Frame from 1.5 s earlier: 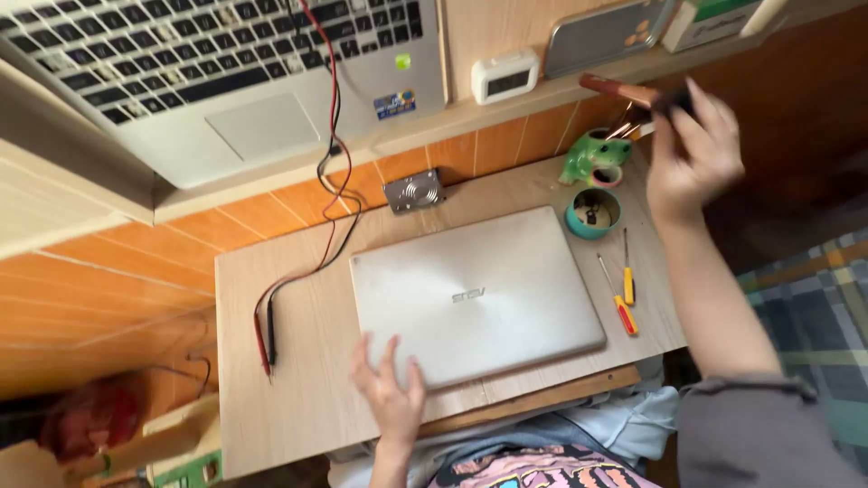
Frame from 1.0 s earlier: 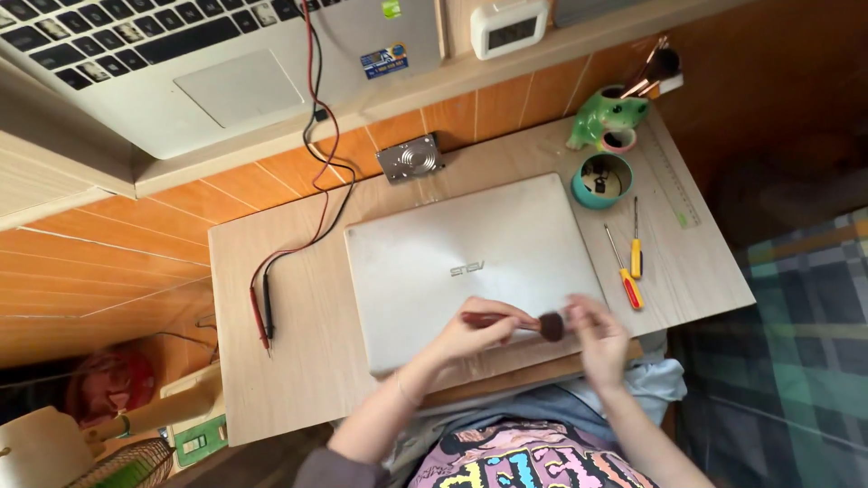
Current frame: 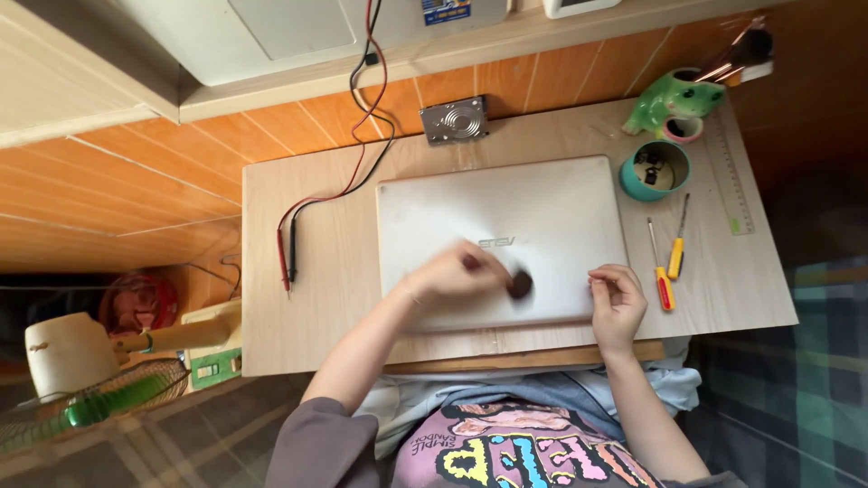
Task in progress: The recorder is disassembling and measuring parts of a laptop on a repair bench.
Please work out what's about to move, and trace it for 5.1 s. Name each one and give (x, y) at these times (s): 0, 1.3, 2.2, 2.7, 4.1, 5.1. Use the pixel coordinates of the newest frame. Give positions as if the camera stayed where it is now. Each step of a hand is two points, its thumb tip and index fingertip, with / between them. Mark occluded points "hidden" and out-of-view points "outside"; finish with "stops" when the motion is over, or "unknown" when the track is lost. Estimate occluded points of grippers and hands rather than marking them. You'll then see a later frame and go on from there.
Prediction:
makeup brush with reddish-brown handle: (496, 274) (315, 327) (705, 41) hidden hidden hidden
clear ruler with green stripe: (728, 179) (728, 179) (728, 179) (728, 179) (459, 258) (428, 256)
red and yellow screwdriver: (660, 272) (660, 272) (660, 272) (660, 272) (644, 255) (401, 280)
left hand: (498, 279)/(502, 281) (327, 321)/(333, 318) (361, 302)/(355, 283) (371, 296)/(369, 282) (462, 276)/(463, 283) (421, 296)/(435, 277)
right hand: (598, 278)/(595, 276) (569, 285)/(570, 276) (708, 15)/(729, 18) (746, 144)/(759, 144) (609, 275)/(616, 269) (487, 321)/(487, 294)

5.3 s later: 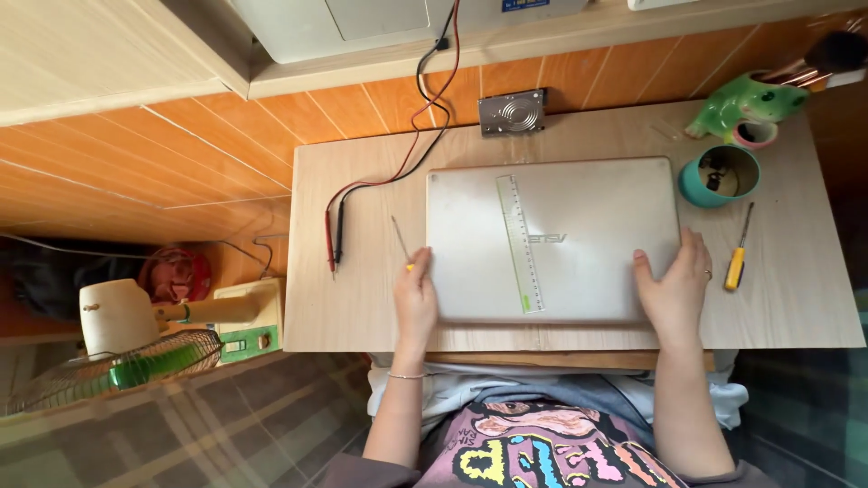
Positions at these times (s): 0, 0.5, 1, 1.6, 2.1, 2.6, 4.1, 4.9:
silver ASUS laptop: (549, 241) (543, 267) (542, 274) stops
clear ruler with green stripe: (519, 244) (519, 244) (465, 262) (435, 221) (437, 211) (451, 203) (485, 206) (476, 215)
red and yellow screwdriver: (408, 263) (405, 303) (413, 299) (447, 263) (441, 254) (443, 249) hidden hidden
left hand: (424, 272)/(430, 251) (419, 316)/(425, 295) (420, 310)/(408, 274) (450, 271)/(440, 246) (443, 268)/(436, 244) (442, 267)/(438, 240) (496, 215)/(502, 208) (534, 208)/(531, 206)
right hand: (631, 255)/(673, 229) (630, 286)/(665, 257) (510, 319)/(502, 283) (497, 253)/(485, 233) (487, 249)/(485, 224) (482, 260)/(489, 224) (485, 262)/(495, 231) (494, 268)/(500, 241)

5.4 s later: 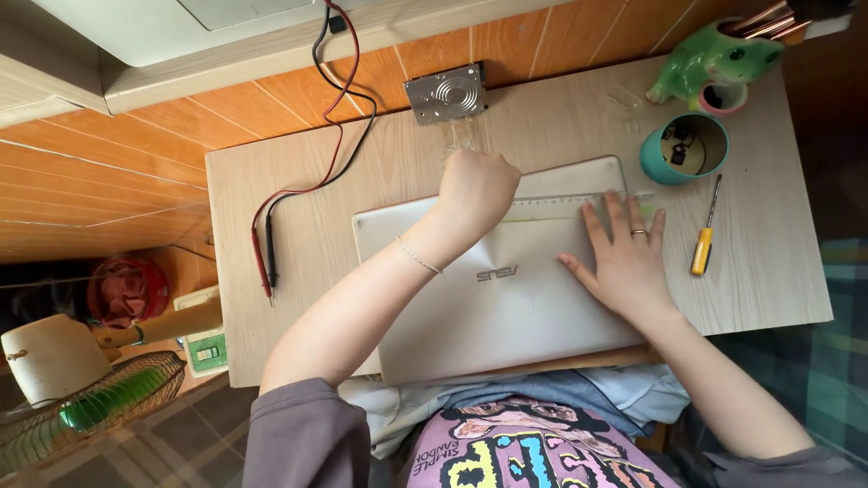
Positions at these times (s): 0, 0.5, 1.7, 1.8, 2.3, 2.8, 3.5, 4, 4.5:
clear ruler with green stripe: (576, 207) (581, 199) (578, 205) (578, 205) (578, 205) (569, 205) (585, 188) stops
teal cup of small parts: (684, 148) (684, 148) (676, 148) (687, 151) (566, 81) (557, 86) stops
right hand: (563, 259)/(589, 205) (503, 269)/(523, 208) (681, 186)/(687, 170) (692, 189)/(698, 176) (578, 114)/(577, 99) (527, 263)/(553, 208) (512, 265)/(547, 203) (500, 263)/(522, 198) (498, 263)/(521, 198)

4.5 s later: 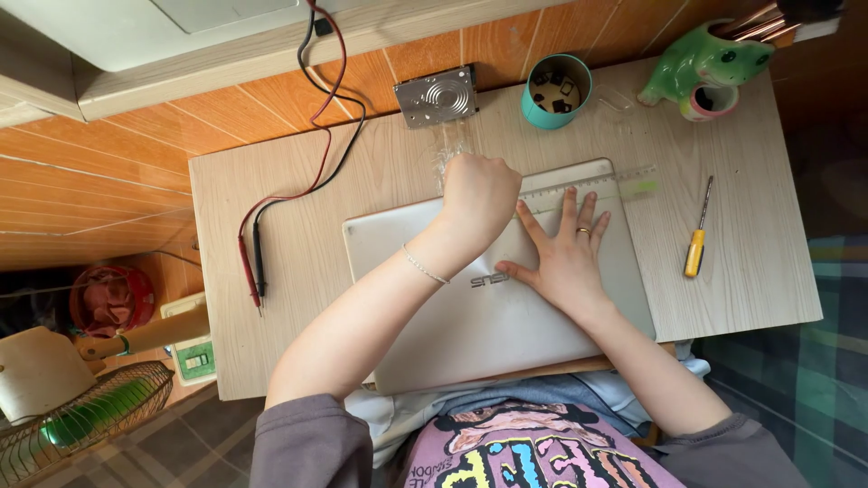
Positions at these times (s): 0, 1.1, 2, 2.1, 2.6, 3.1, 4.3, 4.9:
clear ruler with green stripe: (583, 190) (582, 190) (548, 241) (511, 281) (383, 335) (398, 297) (376, 308) (373, 310)
red and yellow screwdriver: hidden hidden (477, 298) (455, 323) (350, 321) (335, 316) (353, 364) (307, 335)
left hand: (490, 195)/(491, 198) (496, 204)/(495, 204) (479, 300)/(487, 278) (456, 319)/(461, 295) (363, 314)/(345, 299) (347, 315)/(336, 301) (364, 369)/(354, 343) (314, 348)/(297, 320)
right hand: (497, 268)/(520, 204) (497, 268)/(523, 208) (489, 296)/(501, 241) (470, 334)/(487, 274) (396, 418)/(393, 354) (440, 335)/(427, 313) (383, 316)/(373, 250) (379, 319)/(363, 268)

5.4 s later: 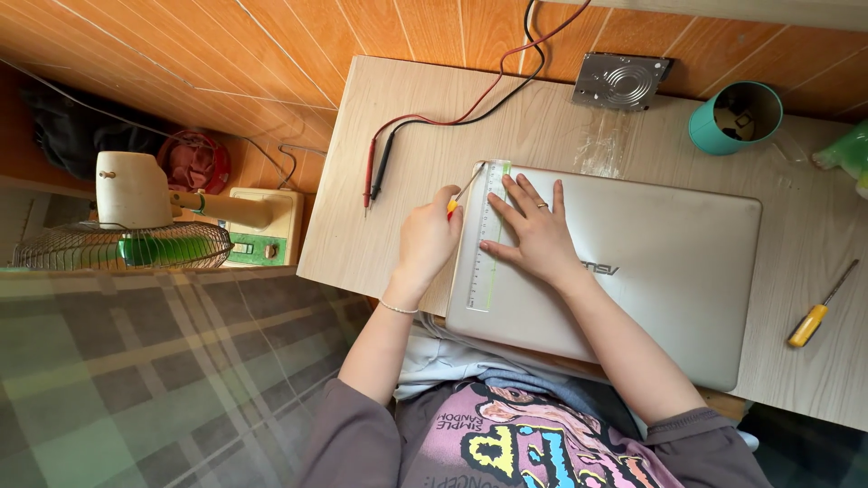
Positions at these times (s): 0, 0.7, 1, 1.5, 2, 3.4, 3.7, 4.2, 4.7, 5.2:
silver ASUS laptop: (604, 270) (604, 270) (604, 270) (604, 270) (604, 270) (604, 270) (604, 270) (625, 282) (616, 283) (645, 277)
clear ruler with green stripe: (488, 237) (486, 241) (484, 239) (484, 238) (486, 236) (477, 280) (506, 289) (587, 338) (589, 355) outside
red and yellow screwdriver: (456, 199) (463, 190) (465, 189) (451, 202) (441, 312) hidden (407, 240) (510, 168) (517, 137) (470, 137)
left hand: (460, 207)/(458, 190) (461, 204)/(463, 190) (459, 204)/(462, 189) (451, 212)/(453, 195) (427, 314)/(429, 315) (436, 324)/(435, 324) (410, 250)/(405, 239) (492, 180)/(500, 156) (502, 144)/(514, 132) (464, 147)/(466, 134)
right hand: (483, 248)/(491, 197) (482, 272)/(487, 201) (481, 273)/(487, 201) (481, 273)/(487, 200) (480, 273)/(489, 199) (474, 317)/(481, 245) (505, 306)/(535, 254) (570, 366)/(572, 330) (590, 376)/(595, 364) (842, 214)/(851, 210)

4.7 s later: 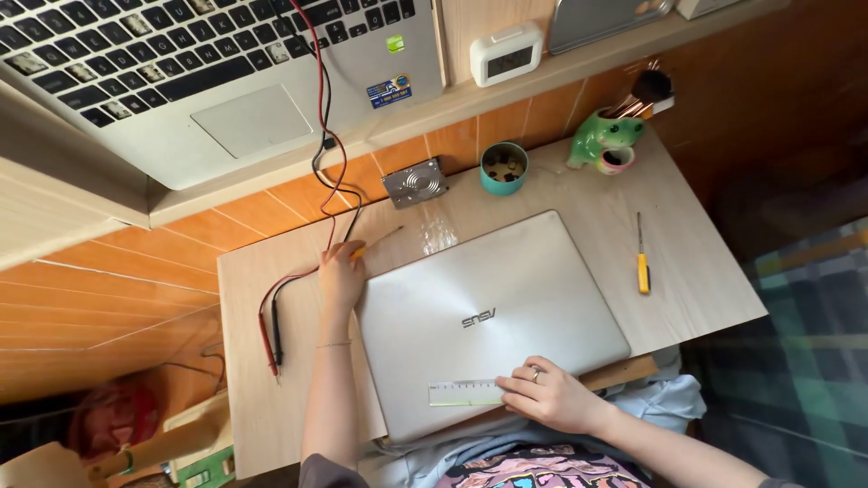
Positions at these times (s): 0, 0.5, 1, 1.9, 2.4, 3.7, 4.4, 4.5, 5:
silver ASUS laptop: (484, 320) (479, 310) (479, 310) (479, 310) (479, 310) (481, 328) (486, 357) (487, 346) (462, 252)
clear ruler with green stripe: (488, 393) (612, 184) (575, 205) (594, 219) stops
red and yellow screwdriver: (368, 247) (330, 266) (337, 267) (333, 262) (333, 262) (333, 262) (333, 262) (333, 262) hidden
yellow and black screwdriver: (642, 259) (642, 259) (642, 259) (669, 280) (400, 313) (312, 290) stops
left hand: (359, 258)/(363, 245) (330, 276)/(325, 265) (335, 272)/(330, 264) (363, 312)/(360, 302) (411, 316)/(420, 319) (424, 436)/(423, 384) (518, 429)/(530, 388) (516, 400)/(531, 364) (409, 337)/(402, 302)
right hand: (512, 408)/(509, 395) (579, 195)/(580, 191) (583, 237)/(589, 226) (664, 299)/(680, 304) (508, 382)/(506, 366) (592, 357)/(603, 345) (680, 363)/(636, 372) (686, 355)/(639, 345) (508, 400)/(491, 385)

